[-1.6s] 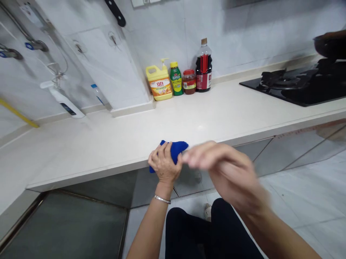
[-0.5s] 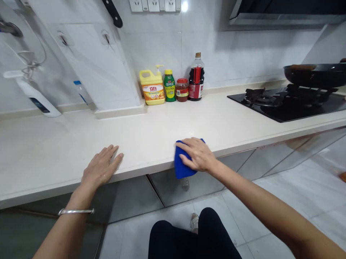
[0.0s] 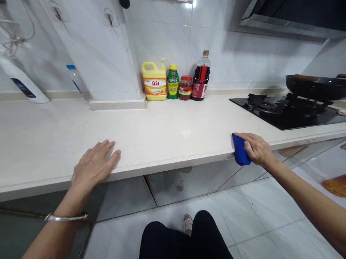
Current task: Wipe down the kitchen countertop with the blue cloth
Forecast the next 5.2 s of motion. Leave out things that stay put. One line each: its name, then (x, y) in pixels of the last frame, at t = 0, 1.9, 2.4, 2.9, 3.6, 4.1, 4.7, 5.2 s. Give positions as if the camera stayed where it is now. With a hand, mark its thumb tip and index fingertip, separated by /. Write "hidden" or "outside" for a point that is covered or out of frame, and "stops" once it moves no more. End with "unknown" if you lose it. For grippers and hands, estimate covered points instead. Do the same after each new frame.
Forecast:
blue cloth: (242, 149) (261, 143) (252, 137) (188, 138) (219, 125) (188, 121) (149, 143) (193, 137)
right hand: (243, 143)/(234, 135) (265, 135)/(256, 129) (247, 123)/(249, 129) (179, 129)/(174, 119) (212, 121)/(210, 118) (180, 117)/(183, 114) (135, 144)/(138, 135) (184, 138)/(181, 131)

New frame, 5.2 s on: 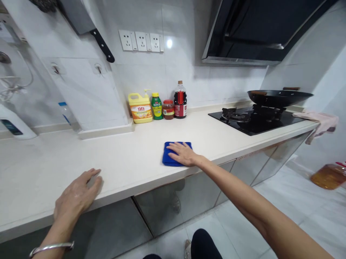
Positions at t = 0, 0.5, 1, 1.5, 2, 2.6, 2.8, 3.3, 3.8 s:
blue cloth: (177, 153) (225, 144) (189, 156) (142, 155) (163, 137) (200, 146) (202, 148) (198, 144) (195, 143)
right hand: (168, 155)/(166, 148) (216, 140)/(215, 137) (180, 156)/(180, 149) (130, 159)/(130, 153) (155, 137)/(156, 134) (192, 143)/(192, 138) (193, 145)/(193, 141) (190, 141)/(190, 137) (186, 139)/(188, 136)

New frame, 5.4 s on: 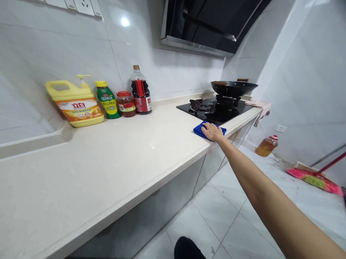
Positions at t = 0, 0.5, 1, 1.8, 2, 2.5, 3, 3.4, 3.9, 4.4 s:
blue cloth: (209, 131) (200, 127) (156, 136) (104, 192) (128, 178) (151, 145) (111, 155) (72, 186) (95, 194) (133, 157)
right hand: (201, 127)/(202, 124) (192, 123)/(195, 122) (144, 133)/(150, 130) (80, 207)/(86, 185) (111, 187)/(110, 172) (139, 144)/(144, 139) (91, 157)/(105, 149) (40, 200)/(57, 179) (66, 212)/(72, 190) (119, 159)/(122, 150)

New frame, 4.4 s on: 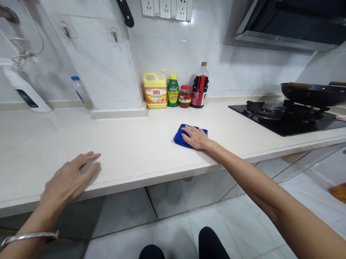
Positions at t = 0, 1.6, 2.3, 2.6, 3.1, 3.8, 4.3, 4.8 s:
blue cloth: (190, 137) (190, 129) (193, 133) (195, 139) (200, 139) (209, 146) (207, 145) (202, 134)
right hand: (181, 134)/(181, 129) (183, 124)/(184, 125) (186, 130)/(188, 126) (189, 135)/(190, 129) (190, 134)/(187, 130) (198, 139)/(198, 133) (197, 138)/(197, 133) (193, 128)/(193, 127)

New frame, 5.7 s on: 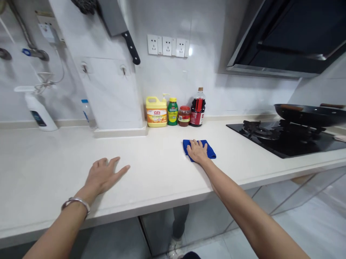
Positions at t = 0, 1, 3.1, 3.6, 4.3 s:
blue cloth: (198, 150) (161, 141) (237, 155) (215, 170) (170, 148)
right hand: (188, 146)/(190, 140) (149, 141)/(154, 136) (224, 152)/(226, 146) (199, 167)/(202, 156) (157, 146)/(164, 142)

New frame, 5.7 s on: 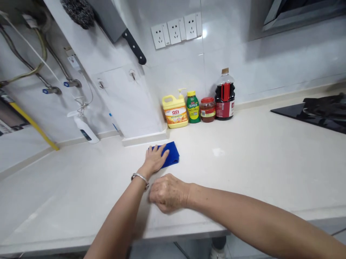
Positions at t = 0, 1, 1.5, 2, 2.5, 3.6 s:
blue cloth: (165, 155) (127, 161) (132, 183) (165, 178) (168, 192) (172, 182)
left hand: (167, 151)/(164, 145) (134, 158)/(130, 153) (140, 185)/(138, 171) (177, 181)/(170, 164) (182, 199)/(173, 176) (184, 187)/(176, 168)
right hand: (156, 199)/(157, 202) (164, 183)/(157, 192) (173, 165)/(168, 172) (176, 155)/(172, 158) (182, 160)/(176, 160) (185, 164)/(181, 162)

